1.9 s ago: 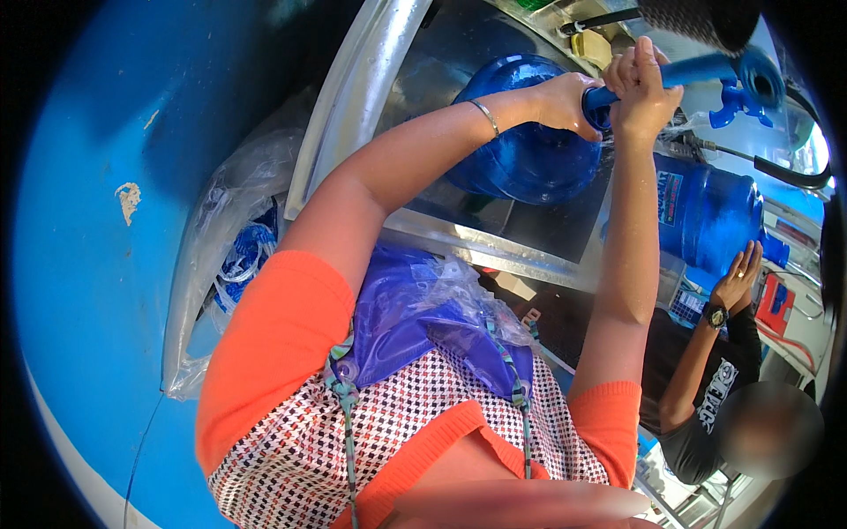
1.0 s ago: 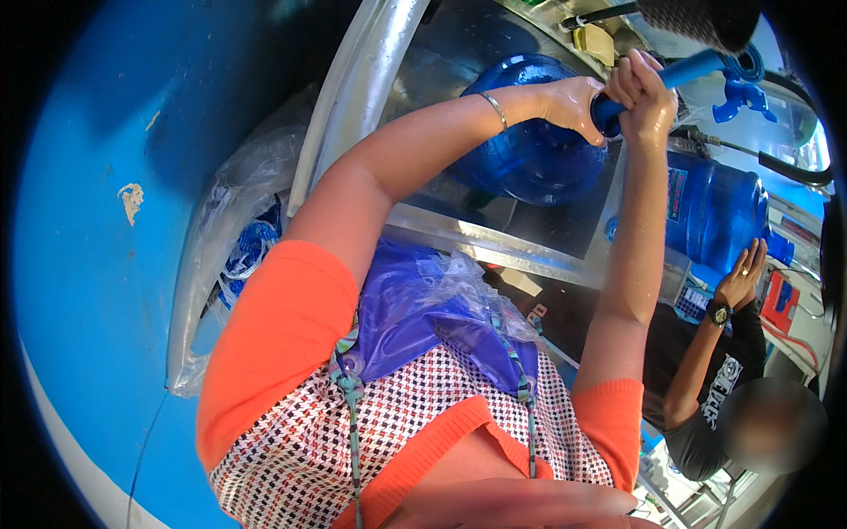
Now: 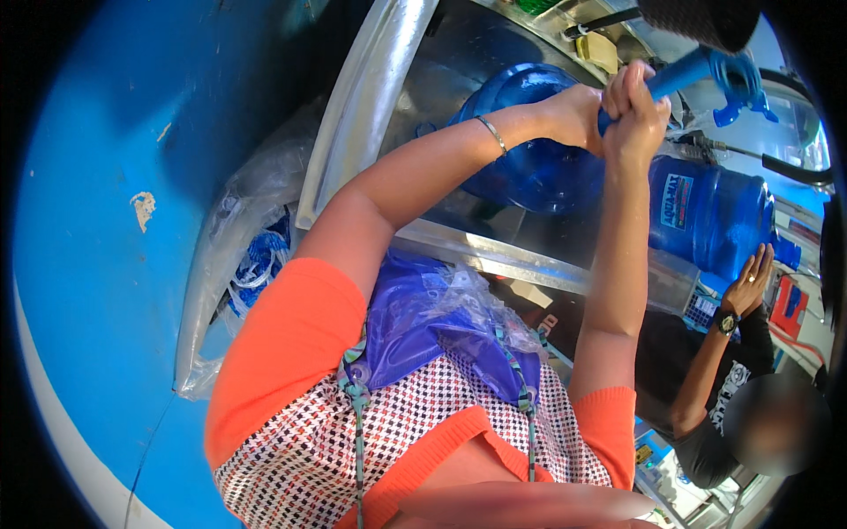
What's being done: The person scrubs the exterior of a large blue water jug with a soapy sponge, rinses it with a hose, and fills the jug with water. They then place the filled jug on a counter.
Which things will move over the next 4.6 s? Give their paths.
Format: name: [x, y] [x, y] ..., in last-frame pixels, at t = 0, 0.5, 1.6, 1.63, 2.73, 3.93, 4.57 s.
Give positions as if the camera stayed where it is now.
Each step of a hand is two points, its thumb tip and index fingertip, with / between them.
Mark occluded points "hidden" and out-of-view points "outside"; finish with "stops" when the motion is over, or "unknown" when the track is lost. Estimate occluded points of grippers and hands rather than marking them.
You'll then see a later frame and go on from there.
long blue pipe brush with orange tip: [638, 95] [586, 51] [578, 75] [578, 75] [636, 84] [696, 159] [696, 149]
left hand: [602, 161]/[610, 124] [580, 121]/[587, 85] [578, 116]/[580, 90] [579, 116]/[581, 91] [599, 144]/[604, 107] [648, 180]/[658, 125] [645, 176]/[641, 124]
right hand: [635, 65]/[632, 92] [559, 24]/[569, 42] [576, 19]/[579, 24] [576, 19]/[580, 25] [632, 49]/[625, 61] [731, 156]/[701, 167] [730, 136]/[699, 149]

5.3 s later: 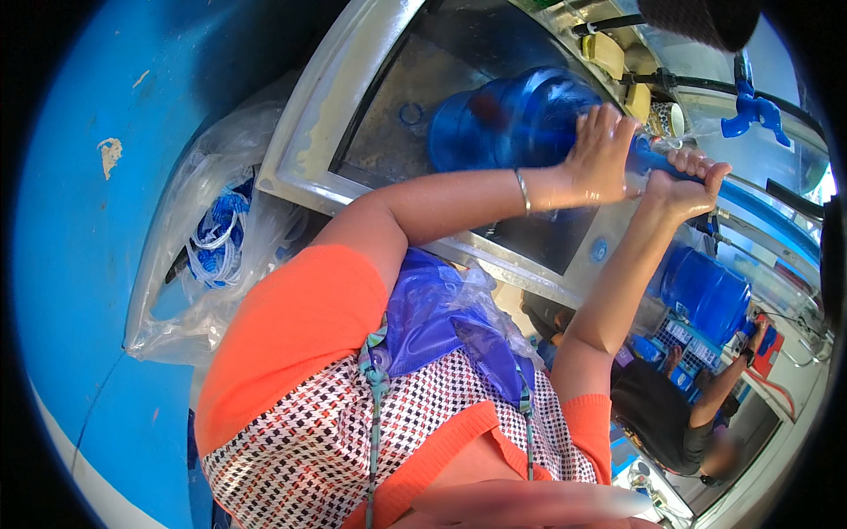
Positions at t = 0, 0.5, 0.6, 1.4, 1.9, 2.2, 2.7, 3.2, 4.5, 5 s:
large blue water jug: [524, 128] [532, 138] [527, 136] [544, 151] [538, 141] [536, 145] [541, 155] [543, 141] stops
long blue pipe brush with orange tip: [695, 176] [702, 172] [701, 175] [709, 196] [705, 181] [711, 172] [713, 173] [716, 190] [720, 197] [717, 173]
left hand: [640, 189]/[636, 127] [626, 198]/[640, 163] [638, 198]/[639, 140] [627, 185]/[650, 158] [638, 179]/[644, 140] [639, 195]/[651, 139] [625, 193]/[641, 166] [631, 179]/[646, 139] [624, 188]/[634, 122] [632, 190]/[640, 136]
right hand: [733, 167]/[702, 173] [719, 165]/[684, 176] [728, 172]/[692, 176] [726, 203]/[687, 188] [737, 184]/[698, 177] [739, 168]/[701, 164] [733, 166]/[694, 166] [734, 174]/[702, 173] [740, 188]/[711, 182] [735, 172]/[695, 170]

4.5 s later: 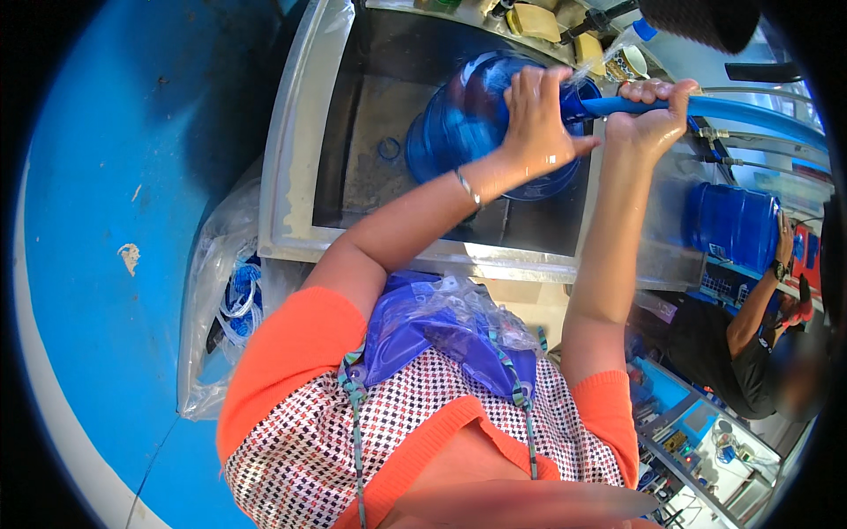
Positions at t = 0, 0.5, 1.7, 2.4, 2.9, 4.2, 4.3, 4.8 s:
large blue water jug: [487, 127] [491, 132] [508, 146] [514, 144] [501, 137] [514, 141] [512, 144] [504, 136]
long blue pipe brush with orange tip: [682, 106] [662, 81] [673, 214] [679, 217] [699, 210] [598, 77] [524, 53] [441, 75]
left hand: [588, 141]/[564, 72] [597, 140]/[581, 83] [574, 151]/[588, 127] [583, 135]/[587, 106] [550, 98]/[560, 71] [581, 112]/[566, 74] [578, 112]/[564, 77] [565, 108]/[547, 65]
right hand: [698, 86]/[666, 95] [677, 69]/[639, 89] [666, 166]/[647, 184] [684, 174]/[661, 180] [696, 150]/[672, 160] [611, 64]/[609, 61] [579, 32]/[563, 29] [557, 19]/[541, 21]

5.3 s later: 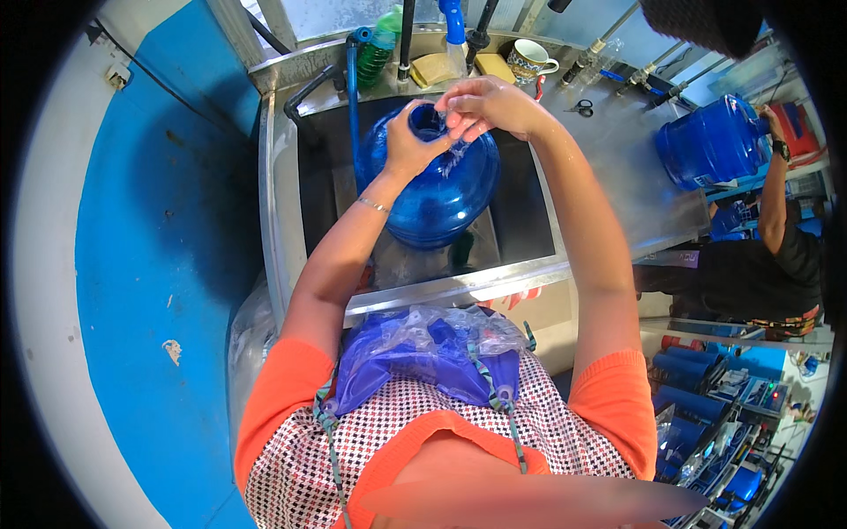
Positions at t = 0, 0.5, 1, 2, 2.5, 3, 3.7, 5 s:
large blue water jug: [431, 177] [444, 164] [504, 154] [427, 159] [422, 157] [444, 160] [438, 163] [395, 173]
left hand: [454, 129]/[434, 106] [242, 152]/[260, 127] [413, 164]/[432, 168] [408, 127]/[382, 102] [389, 128]/[365, 108] [422, 125]/[401, 99] [421, 138]/[397, 108] [359, 168]/[333, 145]
right hand: [452, 103]/[440, 109] [541, 171]/[531, 171] [601, 128]/[606, 126] [472, 121]/[492, 101] outside [471, 132]/[491, 102] [464, 146]/[476, 122] [250, 99]/[217, 61]

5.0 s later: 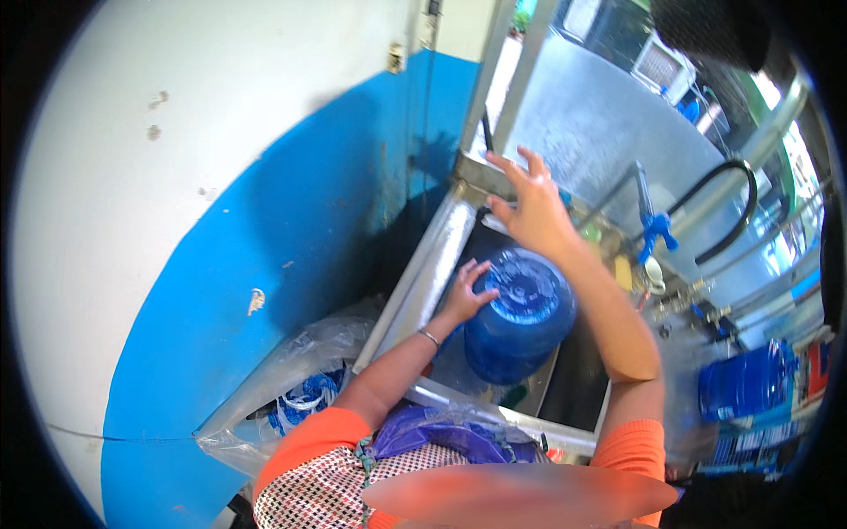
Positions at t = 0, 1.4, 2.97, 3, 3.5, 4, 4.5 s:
large blue water jug: [517, 315] [519, 313] [567, 338] [567, 337] [565, 332] [568, 362] [553, 360]
green dish soap bottle: [582, 225] [582, 225] [574, 221] [573, 218] [567, 201] [576, 229] [576, 229]
left hand: [496, 294]/[486, 263] [496, 296]/[489, 265] [548, 225]/[549, 209] [549, 226]/[549, 207] [559, 226]/[541, 202] [563, 312]/[563, 320] [565, 329]/[576, 296]
right hand: [494, 204]/[494, 157] [472, 173]/[468, 135] [622, 351]/[630, 343] [622, 351]/[630, 343] [620, 343]/[628, 334] [619, 329]/[625, 323] [614, 285]/[618, 288]

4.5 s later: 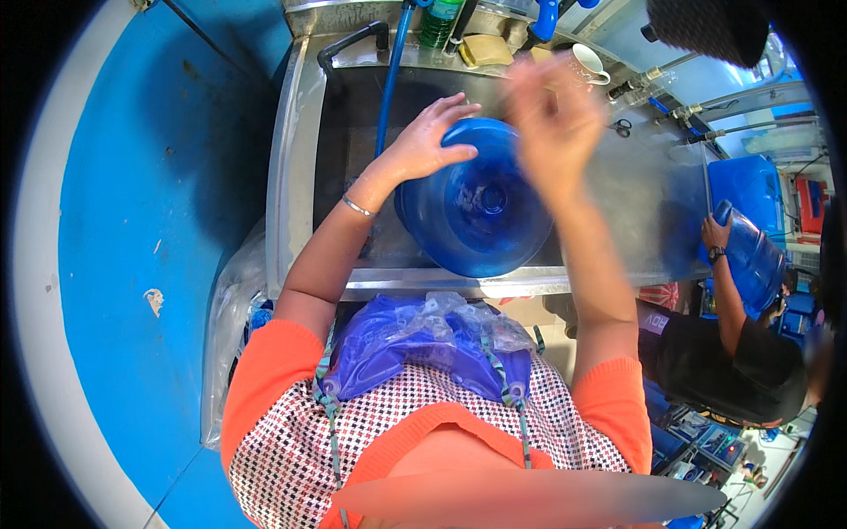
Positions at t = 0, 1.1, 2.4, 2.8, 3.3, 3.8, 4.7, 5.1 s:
large blue water jug: [475, 197] [498, 169] [419, 197] [429, 133] [499, 152] [480, 183] [464, 156] [459, 158]
left hand: [476, 154]/[479, 108] [510, 125]/[509, 92] [374, 180]/[361, 141] [379, 99]/[357, 83] [514, 105]/[492, 76] [442, 174]/[432, 132] [432, 132]/[410, 101] [422, 144]/[399, 111]
right hand: [503, 79]/[514, 82] [533, 91]/[537, 86] [461, 234]/[485, 178] [470, 77]/[477, 62] [576, 139]/[575, 134] [526, 195]/[557, 167] [517, 149]/[540, 127] [515, 152]/[543, 127]

